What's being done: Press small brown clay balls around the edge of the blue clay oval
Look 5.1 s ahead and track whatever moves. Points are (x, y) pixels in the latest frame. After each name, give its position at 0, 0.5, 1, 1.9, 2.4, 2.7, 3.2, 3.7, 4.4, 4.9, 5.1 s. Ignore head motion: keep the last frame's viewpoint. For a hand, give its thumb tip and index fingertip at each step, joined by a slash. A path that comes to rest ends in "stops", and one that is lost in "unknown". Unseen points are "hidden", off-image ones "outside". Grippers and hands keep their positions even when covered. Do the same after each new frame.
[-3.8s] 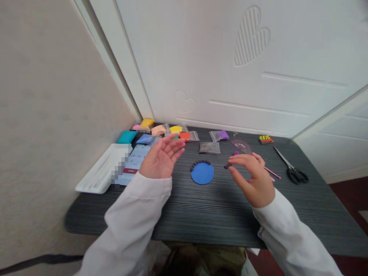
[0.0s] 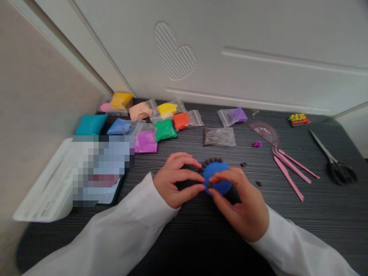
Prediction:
small brown clay ball: (210, 185) (208, 187) (208, 186) (207, 188) (203, 186) (202, 186) (201, 186) (202, 182) stops
left hand: (202, 185)/(204, 181) (204, 188)/(207, 185) (204, 188)/(209, 184) (202, 186)/(206, 180) (197, 181)/(196, 174) (198, 183)/(196, 180) (199, 184)/(198, 182) (197, 182)/(196, 180) (201, 184)/(205, 185) (198, 180)/(204, 166) (185, 157)/(185, 141)
right hand: (215, 191)/(214, 179) (214, 197)/(208, 184) (218, 194)/(212, 189) (216, 195)/(211, 190) (211, 192)/(207, 187) (209, 191)/(206, 187) (207, 190)/(205, 187) (212, 191)/(209, 185) (216, 191)/(212, 183) (234, 183)/(228, 176) (267, 162)/(260, 155)

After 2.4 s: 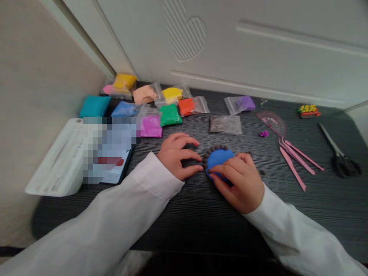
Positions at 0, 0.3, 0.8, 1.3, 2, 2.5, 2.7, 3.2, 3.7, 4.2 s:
left hand: (201, 167)/(200, 160) (202, 169)/(200, 166) (203, 170)/(201, 168) (202, 167)/(200, 166) (205, 170)/(209, 171) (203, 165)/(209, 152) (191, 142)/(190, 127) (181, 134)/(180, 123) (187, 133)/(184, 125) (204, 124)/(202, 121)
right hand: (215, 177)/(211, 173) (213, 176)/(210, 173) (211, 175)/(209, 172) (216, 176)/(213, 170) (220, 176)/(216, 169) (239, 169)/(233, 162) (273, 150)/(266, 143) (258, 155)/(253, 151) (279, 147)/(274, 141) (280, 146)/(272, 136)

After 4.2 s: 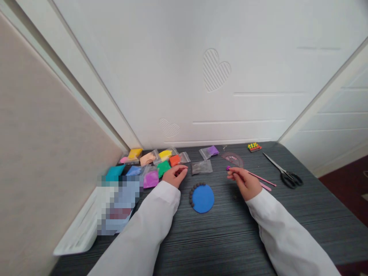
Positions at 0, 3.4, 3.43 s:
right hand: (235, 175)/(231, 170) (249, 258)/(249, 259) (249, 258)/(249, 259)

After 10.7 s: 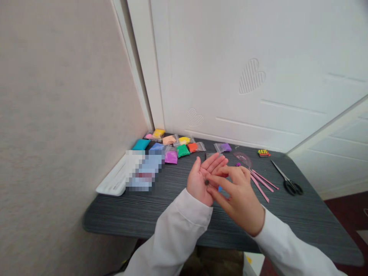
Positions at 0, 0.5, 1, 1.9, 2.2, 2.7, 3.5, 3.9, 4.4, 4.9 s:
small brown clay ball: (206, 182) (225, 168) (218, 175) (206, 188) stops
left hand: (201, 158)/(218, 155) (193, 151)/(205, 150) (202, 169)/(204, 162) (199, 170)/(202, 166) (199, 170)/(202, 167) (199, 169)/(203, 168) (202, 185)/(208, 183) stops
right hand: (213, 188)/(208, 178) (227, 174)/(224, 168) (220, 179)/(217, 175) (209, 190)/(207, 187) stops

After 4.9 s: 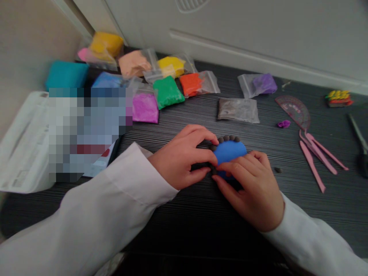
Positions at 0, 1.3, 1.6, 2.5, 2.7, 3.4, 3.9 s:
left hand: (208, 166)/(217, 166) (209, 160)/(211, 153) (209, 160)/(211, 154) (207, 154)/(214, 154) (206, 155)/(214, 155) (206, 157)/(213, 156) (208, 164)/(213, 155)
right hand: (218, 178)/(217, 171) (220, 178)/(219, 173) (220, 179)/(219, 172) (230, 174)/(224, 162) (230, 174)/(222, 158) stops

